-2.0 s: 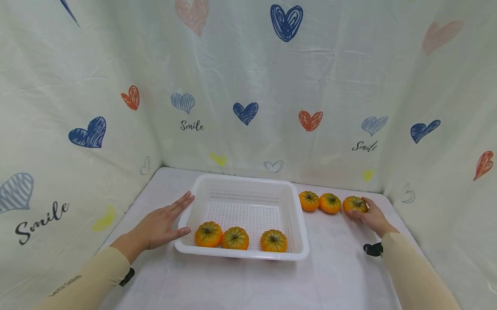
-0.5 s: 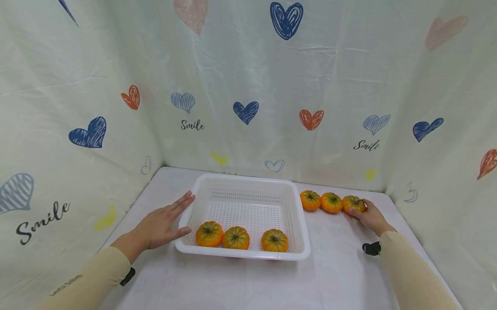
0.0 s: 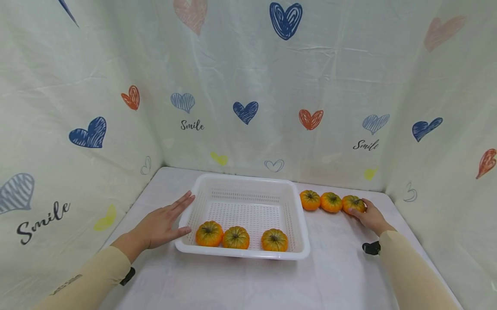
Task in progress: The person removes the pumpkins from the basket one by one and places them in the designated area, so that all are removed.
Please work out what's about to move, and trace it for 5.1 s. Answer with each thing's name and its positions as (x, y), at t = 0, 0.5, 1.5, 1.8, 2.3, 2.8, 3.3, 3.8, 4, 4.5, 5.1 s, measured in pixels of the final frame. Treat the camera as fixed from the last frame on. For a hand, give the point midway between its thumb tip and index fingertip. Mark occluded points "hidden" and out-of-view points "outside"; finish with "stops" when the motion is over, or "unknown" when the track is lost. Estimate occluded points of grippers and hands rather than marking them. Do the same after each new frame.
right hand: (357, 206) (361, 207) (361, 179) (334, 165) (277, 170) (243, 185) (234, 210) (235, 229) (235, 234) (234, 240) (233, 240)

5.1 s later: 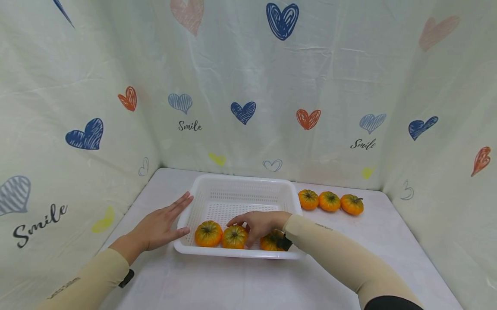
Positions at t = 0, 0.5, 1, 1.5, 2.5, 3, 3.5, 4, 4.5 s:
small orange pumpkin: (235, 238) (237, 230) (245, 208) (275, 185) (321, 203) (317, 217) stops
right hand: (232, 240) (235, 232) (243, 210) (273, 186) (321, 203) (319, 218) (315, 221) stops

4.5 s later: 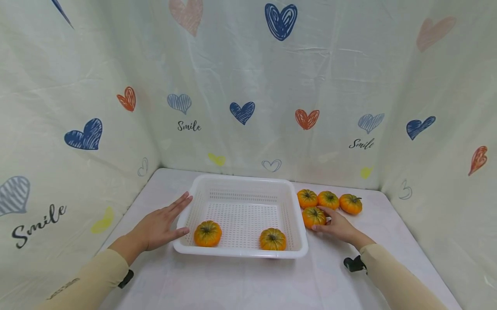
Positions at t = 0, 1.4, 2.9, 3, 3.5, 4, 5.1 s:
right hand: (314, 220) (322, 199) (269, 223) (267, 226) (267, 235) (265, 233) (261, 229)

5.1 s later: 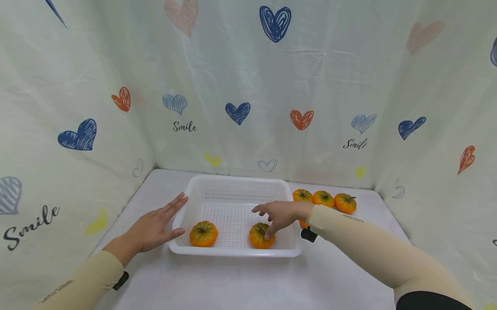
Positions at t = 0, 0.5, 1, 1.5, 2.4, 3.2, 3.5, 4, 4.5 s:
small orange pumpkin: (262, 236) (261, 236) (255, 237) (248, 237) (242, 238) (238, 238) (239, 234) (242, 222) (245, 211)
right hand: (256, 228) (258, 230) (254, 236) (249, 232) (240, 238) (237, 241) (236, 237) (238, 225) (242, 214)

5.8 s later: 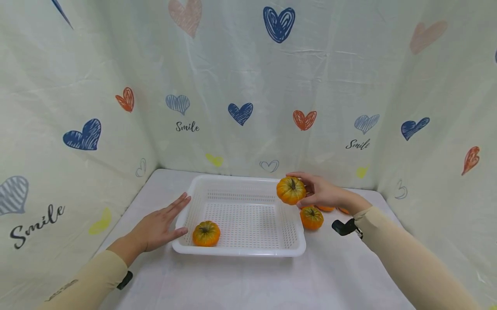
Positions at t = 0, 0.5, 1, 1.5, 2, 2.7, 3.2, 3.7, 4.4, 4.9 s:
small orange pumpkin: (291, 190) (313, 194) (329, 201) (338, 208) (340, 215) (336, 220) stops
right hand: (290, 192) (313, 195) (330, 201) (339, 210) (341, 218) (337, 222) stops

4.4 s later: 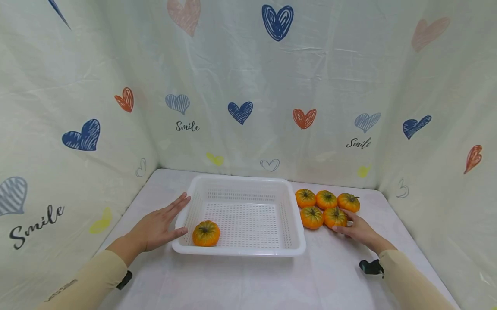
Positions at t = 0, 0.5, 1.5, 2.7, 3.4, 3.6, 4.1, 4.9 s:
right hand: (337, 221) (337, 221) (343, 195) (250, 183) (220, 196) (214, 204) (208, 221) (205, 232)

